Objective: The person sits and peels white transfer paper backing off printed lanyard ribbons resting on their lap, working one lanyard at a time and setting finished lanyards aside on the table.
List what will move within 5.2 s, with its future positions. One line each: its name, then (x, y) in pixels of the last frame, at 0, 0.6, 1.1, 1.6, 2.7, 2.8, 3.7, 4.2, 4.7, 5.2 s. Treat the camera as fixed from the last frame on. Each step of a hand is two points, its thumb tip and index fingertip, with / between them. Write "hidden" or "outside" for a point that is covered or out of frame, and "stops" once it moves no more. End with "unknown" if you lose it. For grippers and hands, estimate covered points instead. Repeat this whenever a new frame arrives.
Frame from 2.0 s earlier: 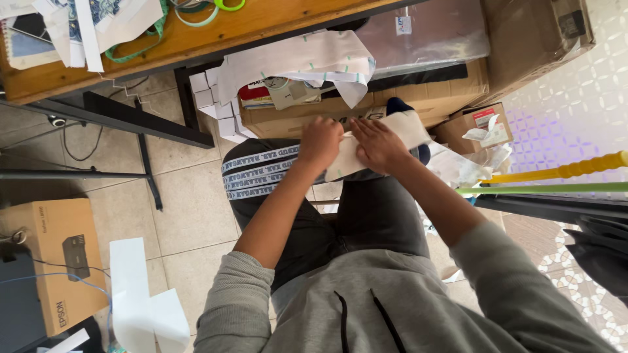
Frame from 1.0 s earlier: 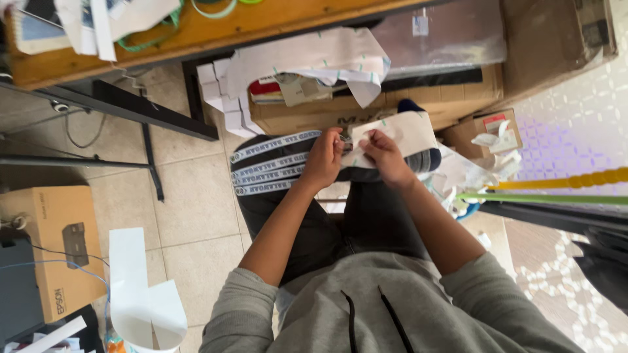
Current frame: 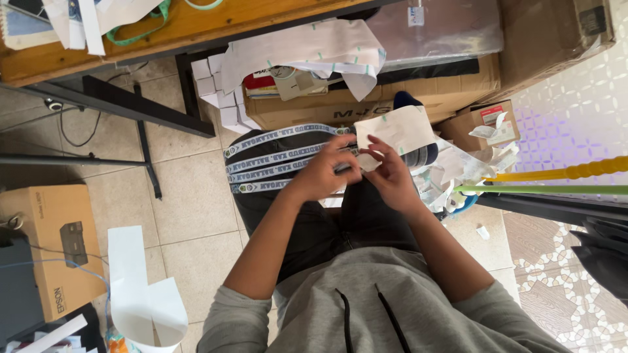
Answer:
bunch of printed lanyard ribbons: (277, 159) (283, 169) (280, 170) (272, 168) (251, 178) (253, 177) (276, 163) (275, 165) (283, 159) (248, 157)
long transfer paper strip: (395, 132) (399, 132) (395, 133) (395, 133) (377, 139) (379, 138) (383, 134) (377, 136) (362, 140) (354, 137)
small torn paper scrap: (369, 162) (364, 206) (373, 189) (503, 165) hidden hidden hidden hidden hidden hidden
torn paper piece: hidden hidden hidden hidden hidden hidden (347, 214) (465, 172) hidden hidden
left hand: (354, 172)/(349, 167) (357, 215)/(358, 211) (379, 187)/(376, 176) (351, 176)/(345, 138) (313, 141)/(311, 138) (310, 142)/(311, 141) (339, 228)/(338, 228) (343, 181)/(336, 166) (260, 172)/(265, 166) (291, 164)/(267, 160)
right hand: (368, 173)/(369, 149) (367, 141)/(369, 122) (385, 180)/(375, 183) (498, 173)/(501, 165) (332, 138)/(338, 127) (327, 138)/(332, 130) (327, 126)/(334, 109) (464, 167)/(480, 161) (396, 142)/(420, 114) (301, 157)/(289, 134)

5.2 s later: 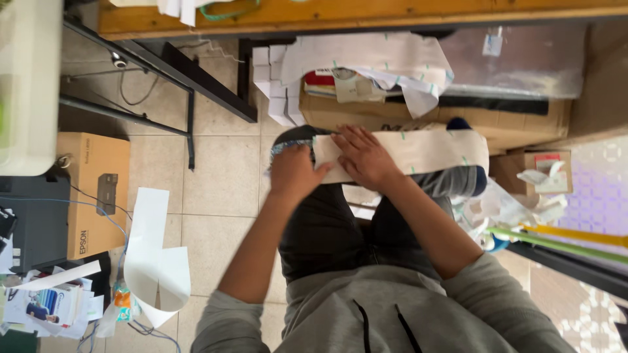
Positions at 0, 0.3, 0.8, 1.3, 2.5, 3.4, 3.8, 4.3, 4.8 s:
bunch of printed lanyard ribbons: (292, 149) (298, 165) (307, 163) (306, 168) (299, 164) (313, 166) (312, 165) (311, 167) (295, 170)
long transfer paper strip: (402, 153) (414, 152) (412, 151) (407, 152) (407, 149) (415, 146) (415, 146) (408, 148) (403, 162)
small torn paper scrap: hidden hidden (256, 166) (291, 175) hidden (557, 175) (551, 214) hidden hidden
left hand: (331, 165)/(308, 156) (336, 192)/(335, 188) (250, 163)/(249, 162) (282, 164)/(288, 160) (322, 203)/(312, 183) (297, 185)/(279, 158) (297, 185)/(280, 153) (288, 190)/(280, 181) (251, 174)/(252, 171)
right hand: (342, 161)/(336, 136) (340, 155)/(341, 139) (341, 152)/(341, 129) (313, 204)/(309, 161) (327, 141)/(325, 141) (527, 176)/(531, 172) (551, 222)/(560, 228) (410, 168)/(421, 137) (391, 168)/(405, 136)

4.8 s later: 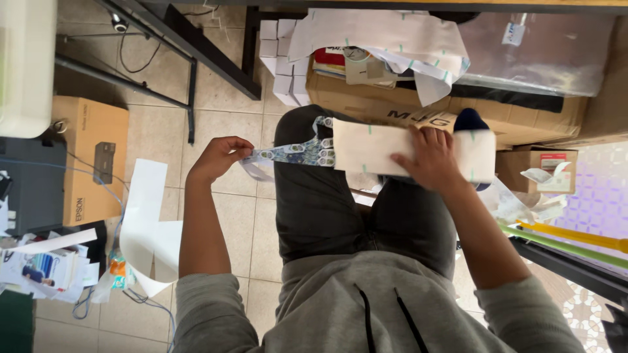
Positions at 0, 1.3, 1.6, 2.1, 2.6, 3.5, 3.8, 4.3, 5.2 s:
bunch of printed lanyard ribbons: (297, 152) (300, 153) (296, 154) (320, 149) (344, 151) (332, 150) (328, 132) (322, 141) (322, 142)
long transfer paper strip: (407, 151) (435, 163) (431, 162) (439, 164) (445, 161) (436, 159) (438, 154) stops
torn paper piece: hidden hidden hidden (360, 176) (292, 142) (311, 169) (284, 156) (294, 171) (463, 202)
left hand: (252, 152)/(253, 150) (364, 151)/(361, 144) (372, 146)/(365, 141) (345, 185)/(345, 179) (279, 120)/(273, 118) (315, 157)/(308, 127) (280, 143)/(274, 127) (308, 171)/(297, 145) (405, 223)/(411, 184)
right hand: (395, 156)/(412, 124) (373, 153)/(380, 125) (381, 140)/(382, 135) (379, 131)/(383, 132) (380, 130)/(385, 130) (356, 153)/(345, 132) (373, 111)/(367, 106) (344, 153)/(351, 114) (451, 199)/(445, 192)

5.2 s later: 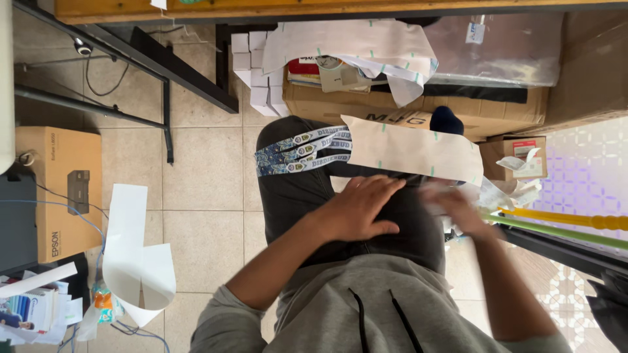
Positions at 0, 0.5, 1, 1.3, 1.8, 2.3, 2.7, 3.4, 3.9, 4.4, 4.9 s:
bunch of printed lanyard ribbons: (304, 151) (314, 150) (282, 155) (287, 153) (279, 156) (330, 149) (312, 152) (287, 155) (285, 158) (281, 157) (301, 151)
large torn paper piece: hidden hidden hidden hidden (350, 161) (278, 140) (361, 204) hidden hidden hidden hidden
left hand: (394, 223)/(395, 184) (285, 161)/(289, 144) (362, 144)/(360, 119) (361, 132)/(362, 132) (345, 158)/(345, 154) (262, 119)/(260, 119) (354, 181)/(352, 173) (337, 165)/(343, 137) (340, 155)/(345, 146) (335, 154)/(342, 137) (355, 166)/(346, 155)
right hand: (435, 194)/(428, 188) (478, 167)/(515, 148) (372, 133)/(371, 122) (372, 132)/(375, 131) (371, 132)/(373, 133) (376, 126)/(379, 123) (381, 185)/(381, 168) (411, 188)/(405, 186) (365, 170)/(377, 131) (352, 170)/(360, 132) (358, 147)/(352, 137)

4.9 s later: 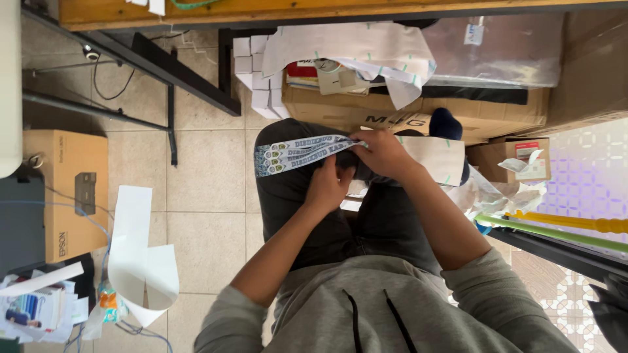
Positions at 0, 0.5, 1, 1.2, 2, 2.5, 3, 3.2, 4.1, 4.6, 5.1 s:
bunch of printed lanyard ribbons: (299, 153) (308, 155) (296, 154) (295, 158) (304, 158) (319, 158) (319, 158) (319, 158) (299, 159) stops
long transfer paper strip: (422, 159) (423, 159) (423, 160) (426, 162) (432, 165) (431, 161) (427, 158) (427, 158) (427, 158) (427, 158) (434, 154)
torn paper piece: hidden hidden hidden hidden hidden (397, 238) (444, 191) (423, 189) (534, 191) hidden hidden
left hand: (354, 168)/(345, 157) (354, 170)/(355, 173) (337, 183)/(326, 175) (372, 173)/(363, 143) (383, 156)/(383, 150) (393, 227)/(394, 220) (392, 181)/(388, 161) (409, 209)/(413, 189) (382, 176)/(388, 137) (376, 172)/(380, 144) (376, 162)/(379, 154)
right hand: (356, 149)/(351, 139) (371, 145)/(372, 125) (376, 145)/(382, 134) (384, 145)/(388, 132) (397, 147)/(394, 145) (410, 132)/(410, 126) (424, 186)/(420, 180) (423, 189)/(423, 178) (523, 201)/(545, 181) (491, 178)/(496, 166) (422, 160)/(426, 156)

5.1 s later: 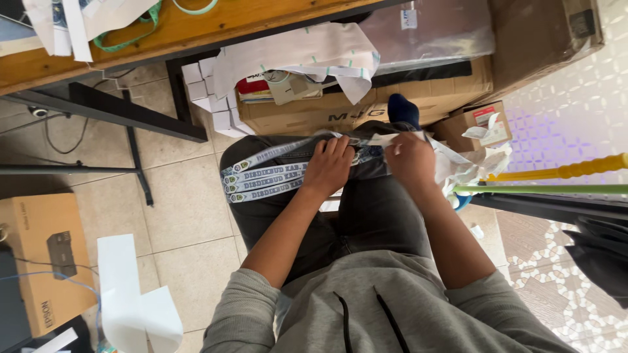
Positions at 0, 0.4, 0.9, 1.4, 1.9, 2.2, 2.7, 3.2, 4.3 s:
bunch of printed lanyard ribbons: (270, 173) (276, 172) (278, 173) (282, 171) (269, 176) (258, 176) (255, 176) (261, 179) (317, 162)
long transfer paper strip: (397, 140) (411, 143) (395, 165) (395, 171) (417, 146) (408, 149) (488, 127) hidden hidden
narrow torn paper piece: hidden hidden hidden hidden (339, 153) (305, 140) (304, 154) (352, 155) hidden
left hand: (347, 159)/(348, 151) (352, 156)/(352, 150) (357, 173)/(359, 147) (385, 151)/(380, 149) (312, 144)/(316, 144) (275, 135)/(278, 136) (277, 130)/(286, 128) (335, 169)/(339, 128) (318, 160)/(318, 151)
right hand: (389, 147)/(392, 143) (426, 140)/(424, 138) (399, 160)/(402, 140) (389, 153)/(388, 151) (417, 120)/(420, 120) (421, 120)/(421, 121) (497, 125)/(492, 123) (349, 161)/(357, 139) (487, 165)/(515, 147)

